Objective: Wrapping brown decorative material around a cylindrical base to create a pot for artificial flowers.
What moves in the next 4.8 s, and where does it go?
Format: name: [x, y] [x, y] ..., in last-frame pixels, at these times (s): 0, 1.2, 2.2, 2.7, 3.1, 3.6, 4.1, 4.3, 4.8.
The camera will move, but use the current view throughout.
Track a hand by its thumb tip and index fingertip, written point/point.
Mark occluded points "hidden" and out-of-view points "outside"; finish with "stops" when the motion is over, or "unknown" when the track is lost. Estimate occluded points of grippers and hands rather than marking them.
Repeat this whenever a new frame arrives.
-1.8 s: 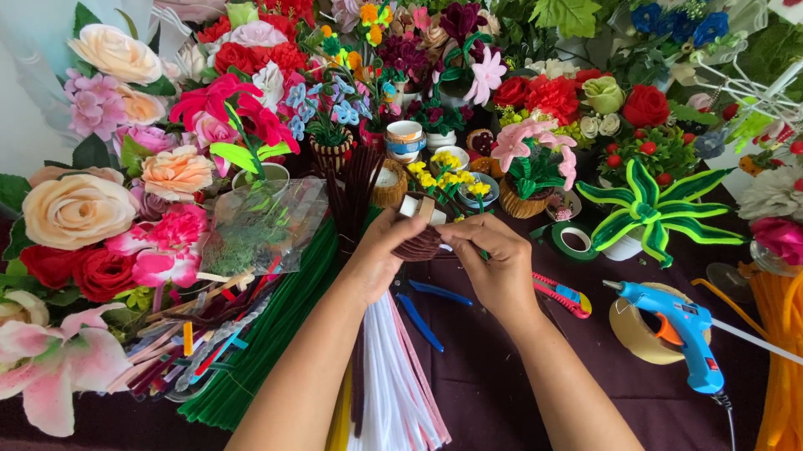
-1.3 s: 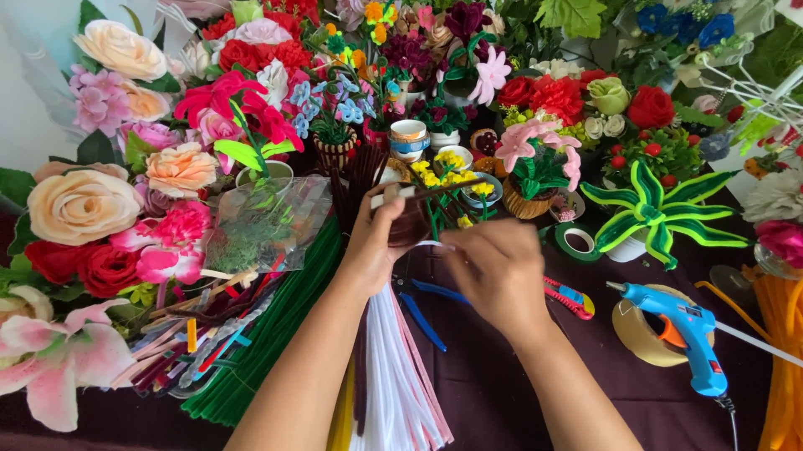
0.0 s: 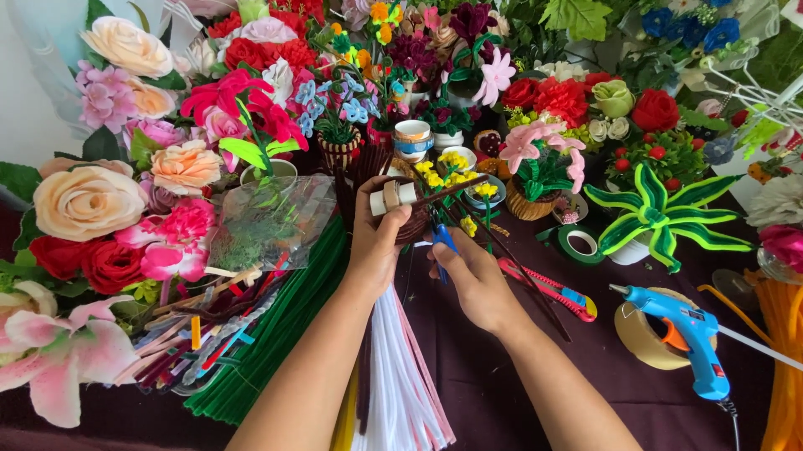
small white pot wrapped in brown pipe cleaners: [399, 209] [400, 207] [425, 218] [424, 217] [429, 219] [428, 222] [423, 223] [422, 214] [416, 214]
blue-handled cutting pliers: [442, 243] [432, 300] stops
left hand: [409, 208]/[388, 182] [416, 213]/[394, 179] [449, 232]/[421, 195] [448, 227]/[417, 191] [451, 230]/[423, 191] [446, 229]/[431, 195] [429, 214]/[430, 188] [455, 235]/[408, 178] [434, 236]/[426, 179]
right hand: [442, 248]/[427, 252] [446, 243]/[441, 236] [456, 230]/[454, 227] [446, 232]/[450, 226] [445, 237]/[450, 231] [476, 223]/[468, 216] [469, 240]/[473, 239] [495, 214]/[493, 210] [465, 230]/[457, 228]

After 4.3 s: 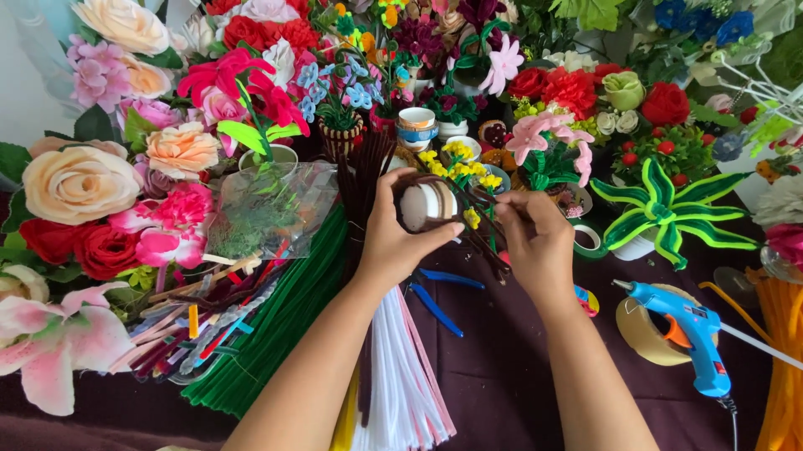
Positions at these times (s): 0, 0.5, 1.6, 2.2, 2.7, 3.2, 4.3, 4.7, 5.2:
left hand: [460, 226]/[412, 166] [438, 227]/[433, 168] [437, 237]/[444, 182] [448, 230]/[421, 181] [452, 233]/[423, 185] [431, 198]/[422, 186] [438, 219]/[429, 186] [437, 216]/[428, 186] [453, 225]/[414, 176]
right hand: [500, 205]/[498, 201] [471, 221]/[463, 219] [459, 224]/[458, 232] [463, 226]/[449, 223] [465, 227]/[448, 211] [463, 220]/[457, 213] [456, 230]/[457, 220] [458, 224]/[454, 214] [459, 222]/[462, 220]

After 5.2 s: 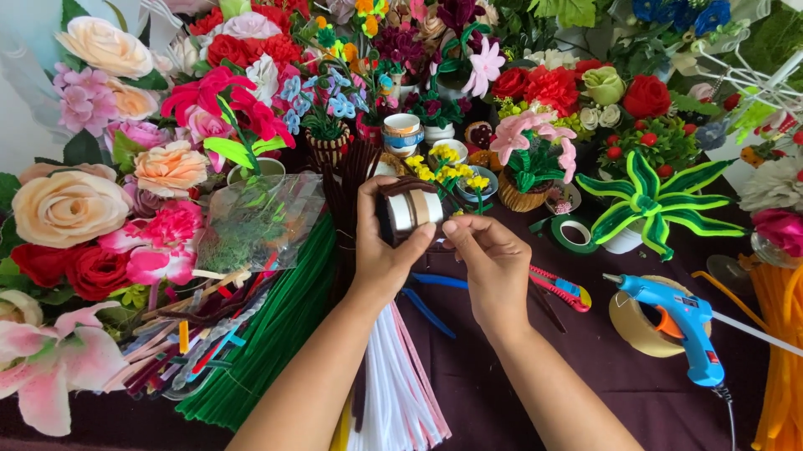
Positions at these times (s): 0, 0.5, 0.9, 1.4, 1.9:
small white pot wrapped in brown pipe cleaners: [412, 210] [414, 213] [416, 213] [423, 218] [394, 204]
left hand: [438, 228]/[398, 182] [436, 231]/[395, 187] [439, 233]/[400, 187] [449, 241]/[415, 191] [384, 193]/[383, 175]
right hand: [445, 225]/[449, 223] [442, 231]/[440, 221] [444, 231]/[441, 227] [443, 234]/[439, 229] [483, 237]/[481, 231]

